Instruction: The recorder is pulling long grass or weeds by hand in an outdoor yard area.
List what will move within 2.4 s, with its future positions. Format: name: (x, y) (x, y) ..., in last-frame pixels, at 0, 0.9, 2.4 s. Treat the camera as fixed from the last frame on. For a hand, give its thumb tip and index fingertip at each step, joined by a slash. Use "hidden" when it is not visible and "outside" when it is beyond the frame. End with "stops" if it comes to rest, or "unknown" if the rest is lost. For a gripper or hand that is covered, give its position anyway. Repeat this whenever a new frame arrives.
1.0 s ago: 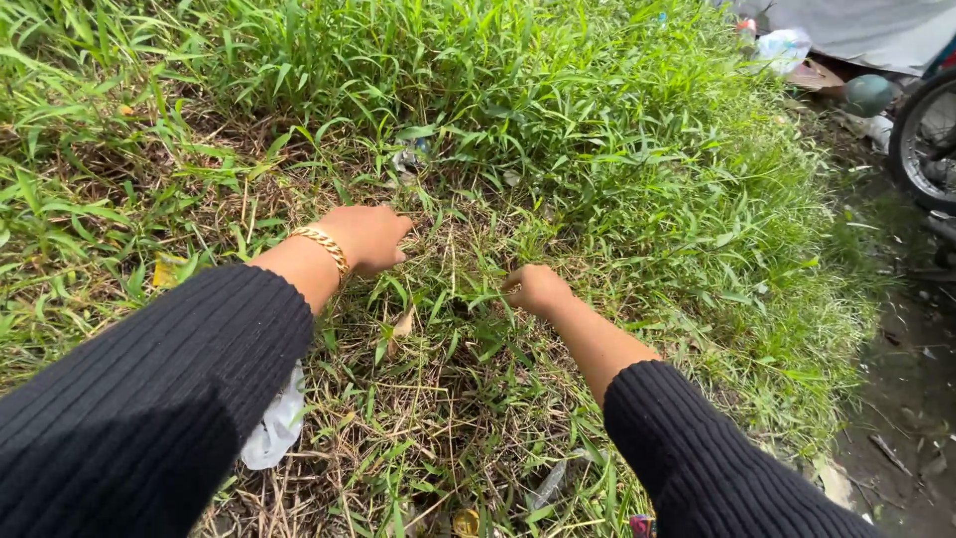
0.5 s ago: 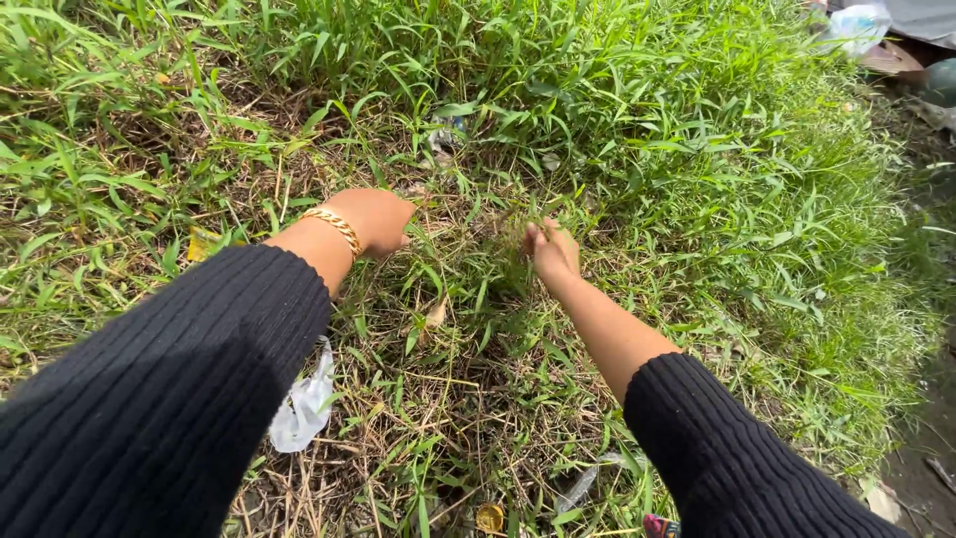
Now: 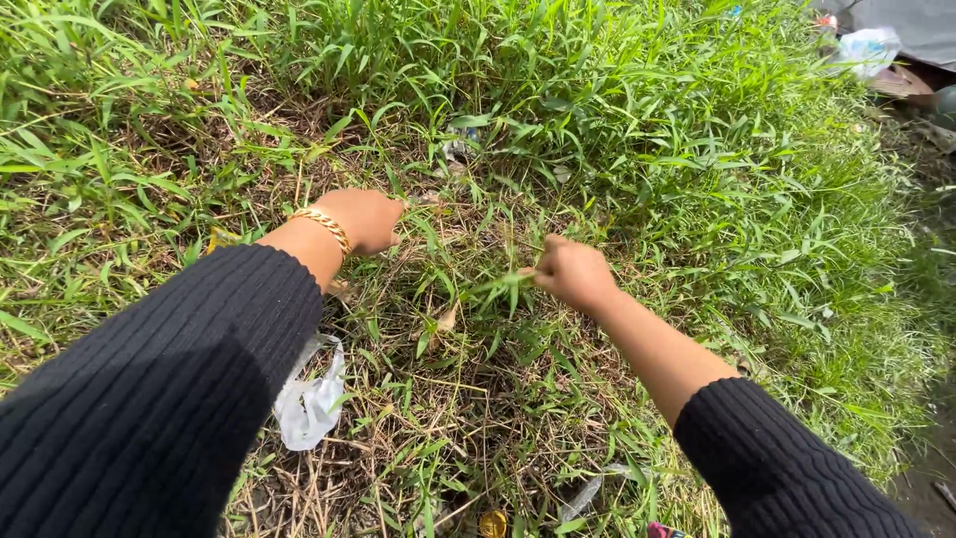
tuft of green grass weeds: (511, 279) (490, 308) (523, 325)
left hand: (397, 243)/(389, 220) (389, 247)/(376, 229) (457, 335)/(456, 337)
right hand: (531, 274)/(544, 280) (517, 317)/(519, 317) (546, 340)/(536, 331)

